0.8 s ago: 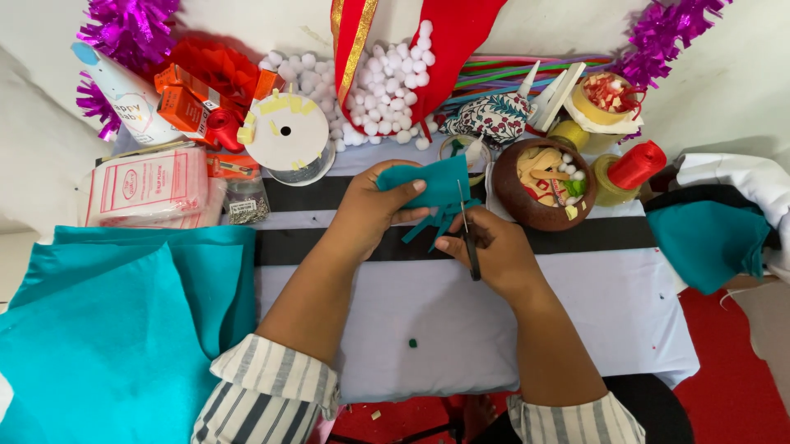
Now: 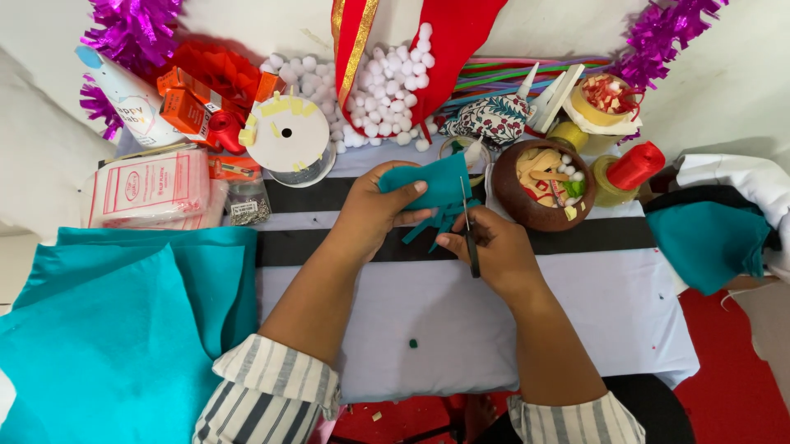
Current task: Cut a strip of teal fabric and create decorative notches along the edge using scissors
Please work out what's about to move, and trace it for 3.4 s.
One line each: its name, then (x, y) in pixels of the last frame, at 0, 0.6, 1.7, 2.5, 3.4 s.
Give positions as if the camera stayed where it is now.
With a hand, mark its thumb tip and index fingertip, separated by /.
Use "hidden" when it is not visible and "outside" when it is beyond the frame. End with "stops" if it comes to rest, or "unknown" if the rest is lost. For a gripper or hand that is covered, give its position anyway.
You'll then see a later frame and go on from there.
small teal fabric piece: (426, 181) (425, 180) (434, 194) (437, 195) (431, 198)
left hand: (426, 186)/(424, 170) (426, 186)/(422, 170) (435, 196)/(433, 178) (439, 198)/(439, 181) (423, 191)/(427, 176)

